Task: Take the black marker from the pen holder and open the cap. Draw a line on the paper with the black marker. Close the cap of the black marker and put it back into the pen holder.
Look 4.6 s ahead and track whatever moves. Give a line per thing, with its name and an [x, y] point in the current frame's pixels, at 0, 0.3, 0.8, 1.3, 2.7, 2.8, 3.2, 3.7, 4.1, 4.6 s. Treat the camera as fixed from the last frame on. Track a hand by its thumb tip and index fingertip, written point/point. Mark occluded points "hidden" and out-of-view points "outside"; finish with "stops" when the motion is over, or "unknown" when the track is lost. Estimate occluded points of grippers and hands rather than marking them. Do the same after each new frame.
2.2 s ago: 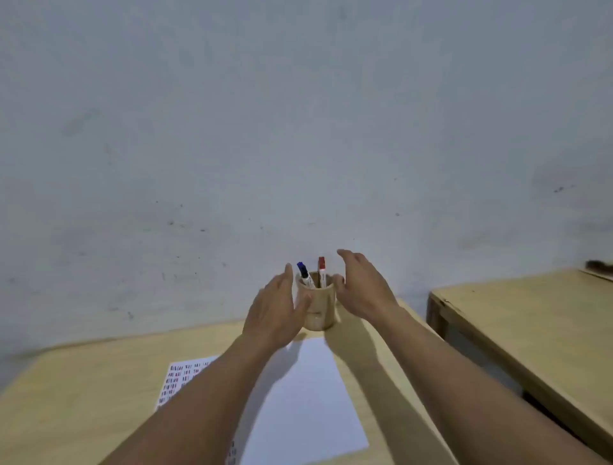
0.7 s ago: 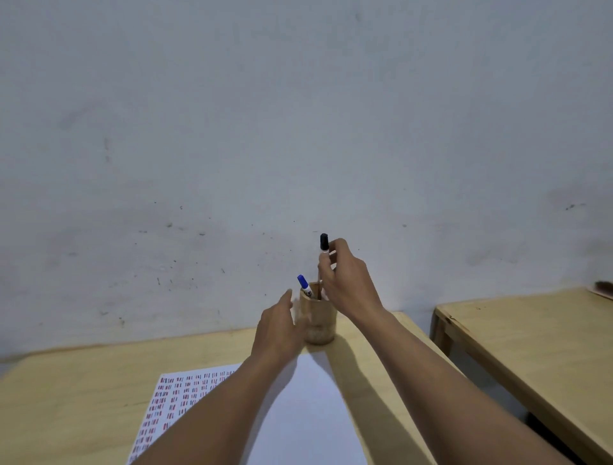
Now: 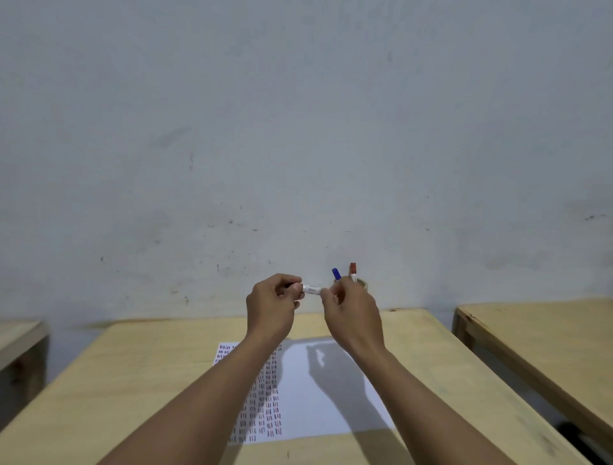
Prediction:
black marker: [314, 290] [323, 300] [309, 310] [303, 310] [303, 326] [303, 325] [309, 316] [298, 321] [302, 309] [307, 305]
black marker cap: [313, 276] [290, 296] hidden hidden [205, 340] [205, 340] [205, 340] [222, 331] [256, 313] [270, 307]
left hand: [296, 285]/[301, 283] [286, 293]/[290, 297] [243, 315]/[241, 314] [204, 333]/[208, 331] [199, 362]/[202, 345] [200, 363]/[203, 346] [204, 338]/[201, 313] [216, 326]/[221, 327] [249, 311]/[254, 307] [263, 305]/[268, 305]
right hand: [326, 288]/[329, 300] [299, 288]/[294, 298] [285, 303]/[283, 311] [282, 311]/[279, 320] [285, 337]/[291, 352] [285, 338]/[293, 352] [286, 319]/[293, 332] [283, 320]/[279, 327] [284, 304]/[282, 311] [288, 298]/[286, 306]

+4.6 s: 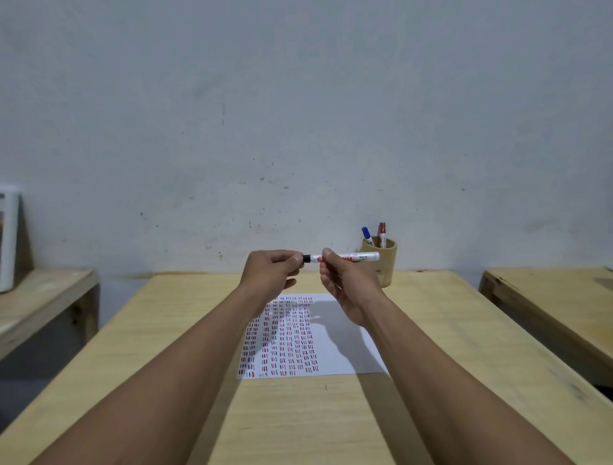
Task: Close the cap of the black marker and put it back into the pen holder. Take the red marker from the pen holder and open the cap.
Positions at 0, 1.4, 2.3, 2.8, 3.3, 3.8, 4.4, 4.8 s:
black marker: [342, 257] [392, 219] [371, 240] stops
red marker: [383, 238] [383, 238] [382, 232] [382, 210] [353, 233] [355, 264] [337, 264] [336, 263]
black marker cap: [306, 259] [398, 196] [369, 231] stops
red marker cap: [382, 228] [382, 228] [382, 222] [376, 192] [339, 225] [322, 256] [291, 268] [268, 279]
left hand: [298, 257]/[303, 258] [379, 257]/[362, 243] [384, 258]/[373, 252] [349, 240]/[350, 222] [334, 227]/[338, 223] [316, 256]/[321, 255] [287, 262]/[289, 270] [239, 287]/[245, 287]
right hand: [323, 251]/[320, 259] [396, 211]/[394, 208] [383, 231]/[387, 243] [383, 202]/[381, 202] [353, 232]/[344, 230] [335, 252]/[330, 262] [317, 262]/[313, 268] [318, 264]/[313, 268]

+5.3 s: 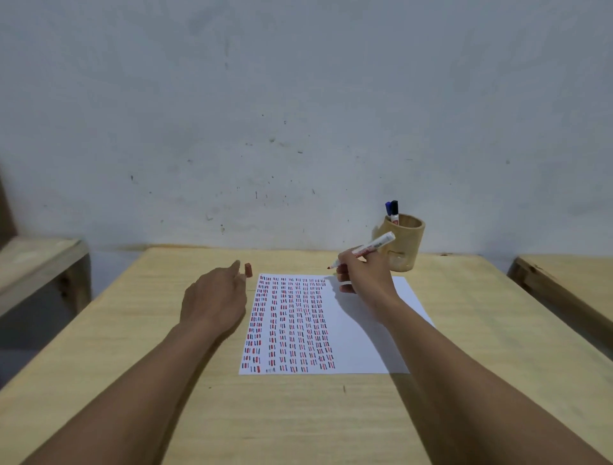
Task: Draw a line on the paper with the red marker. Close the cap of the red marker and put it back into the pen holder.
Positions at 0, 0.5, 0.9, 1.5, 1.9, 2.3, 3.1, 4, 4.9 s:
red marker: [363, 250] [354, 262] [355, 263] [369, 250] [364, 254] [372, 240] [383, 235] [424, 190] hidden
red marker cap: [248, 270] [248, 270] [248, 270] [276, 259] [298, 250] [322, 240] [353, 230] [434, 155] hidden
left hand: [238, 274]/[237, 264] [244, 292]/[244, 272] [245, 292]/[246, 273] [251, 260]/[249, 239] [263, 251]/[268, 255] [321, 233]/[325, 236] [351, 217]/[356, 227] [394, 228]/[371, 211] [399, 251]/[393, 237]
right hand: [343, 258]/[338, 263] [335, 274]/[338, 288] [336, 276]/[339, 290] [346, 253]/[348, 261] [344, 254]/[340, 256] [354, 237]/[346, 242] [367, 229]/[368, 231] [429, 177]/[422, 184] [409, 211]/[386, 200]

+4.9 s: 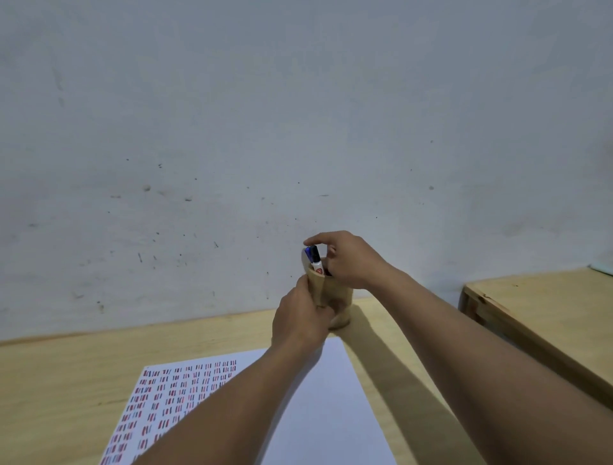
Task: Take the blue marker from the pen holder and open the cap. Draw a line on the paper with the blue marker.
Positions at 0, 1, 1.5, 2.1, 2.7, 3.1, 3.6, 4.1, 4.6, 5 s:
blue marker: [311, 261] [323, 245] [312, 217] [257, 281] [255, 290] [254, 313] [262, 317] [273, 330] [269, 334] [271, 335]
blue marker cap: [308, 253] [328, 218] [320, 188] [239, 277] [197, 288] [138, 348] [108, 377] [107, 383] stops
left hand: [328, 307]/[321, 289] [339, 304]/[324, 288] [295, 284]/[274, 256] [223, 272]/[232, 264] [179, 278]/[193, 283] [136, 336]/[134, 337] [101, 376]/[104, 352] [88, 423]/[107, 382] stops
right hand: [333, 257]/[306, 245] [326, 221]/[329, 227] [312, 204]/[307, 198] [258, 277]/[252, 280] [225, 277]/[219, 289] [223, 307]/[216, 321] [224, 319]/[225, 332] [245, 352]/[252, 367] [239, 352]/[249, 377] [243, 358]/[254, 380]

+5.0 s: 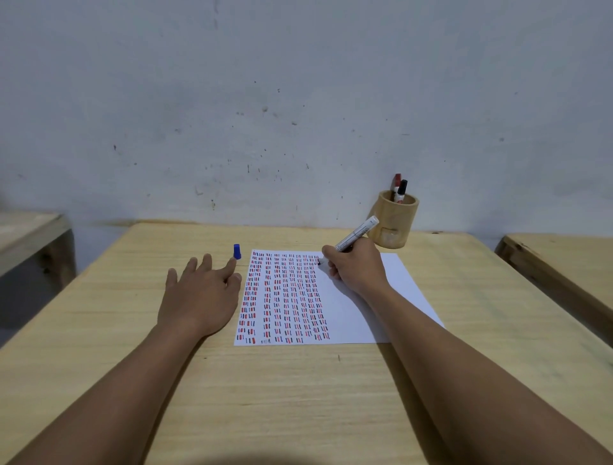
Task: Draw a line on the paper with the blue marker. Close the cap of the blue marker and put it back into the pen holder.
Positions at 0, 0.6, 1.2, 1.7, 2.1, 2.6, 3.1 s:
blue marker: [351, 239] [361, 222] [361, 222] [367, 215] [366, 218] [386, 198] [435, 168]
blue marker cap: [237, 251] [235, 249] [305, 221] [324, 214] [331, 215] [372, 183] [455, 141]
left hand: [232, 272]/[232, 255] [235, 252]/[239, 246] [299, 214]/[303, 219] [318, 207]/[321, 214] [325, 206]/[329, 211] [365, 164]/[373, 179] [409, 219]/[378, 193]
right hand: [329, 251]/[334, 268] [340, 221]/[336, 228] [338, 214]/[336, 223] [342, 207]/[341, 217] [341, 210]/[360, 217] [382, 199]/[377, 201] [443, 158]/[443, 152]

